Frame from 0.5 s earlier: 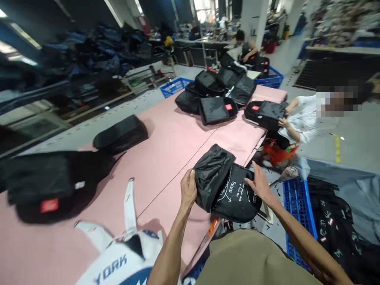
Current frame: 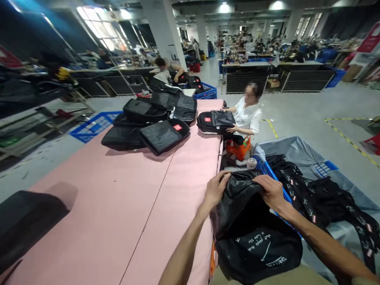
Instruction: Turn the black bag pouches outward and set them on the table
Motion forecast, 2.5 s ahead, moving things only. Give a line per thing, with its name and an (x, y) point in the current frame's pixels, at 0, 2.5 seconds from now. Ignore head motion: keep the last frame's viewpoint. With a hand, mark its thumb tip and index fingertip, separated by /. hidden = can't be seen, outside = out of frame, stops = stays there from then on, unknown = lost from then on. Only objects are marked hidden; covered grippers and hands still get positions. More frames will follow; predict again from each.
black backpack with white Success print: (252, 230) (244, 180)
left hand: (228, 174)/(231, 177) (225, 163)/(222, 168)
right hand: (255, 186)/(250, 183) (256, 157)/(259, 168)

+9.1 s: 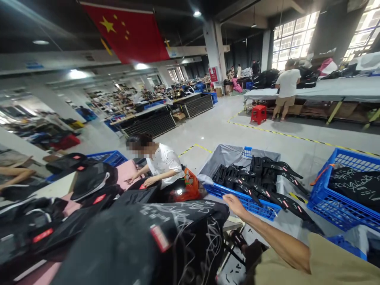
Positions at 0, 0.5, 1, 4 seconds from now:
black backpack with white Success print: (148, 241) (194, 177) (219, 141) hidden

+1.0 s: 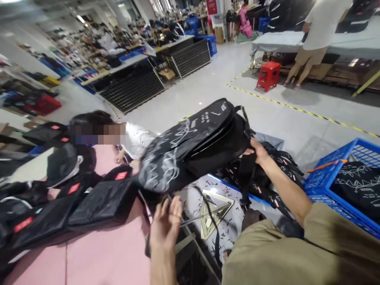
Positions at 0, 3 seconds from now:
left hand: (165, 205)/(170, 199) outside
right hand: (249, 142)/(246, 144) outside/(205, 262)

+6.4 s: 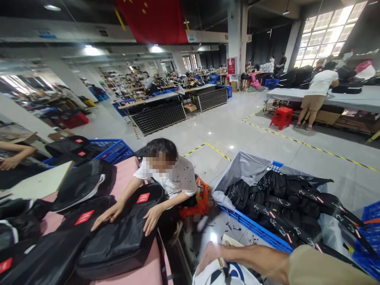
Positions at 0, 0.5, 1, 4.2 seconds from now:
white New York backpack with black lining: (223, 275) outside outside outside
right hand: (191, 268)/(211, 262) (235, 242)/(238, 260) (232, 264)/(250, 276) unknown

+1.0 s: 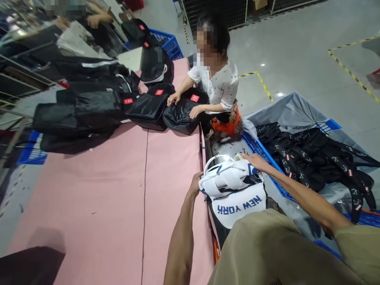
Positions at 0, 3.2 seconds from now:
white New York backpack with black lining: (233, 190) (220, 188)
left hand: (208, 175)/(207, 177) (242, 185)/(242, 176)

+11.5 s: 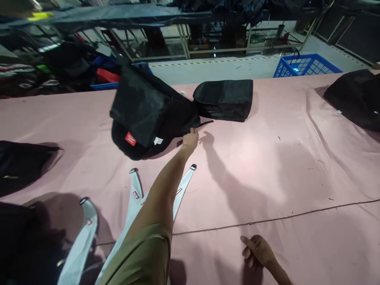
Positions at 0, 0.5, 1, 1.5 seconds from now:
black pouch with red label: (142, 113) (166, 147) (192, 185) (218, 236)
black pouch with red label: (181, 115) (215, 142) (253, 174) (307, 266)
right hand: (239, 234)/(246, 258) (238, 234)/(244, 256) (253, 245)/(252, 247) outside

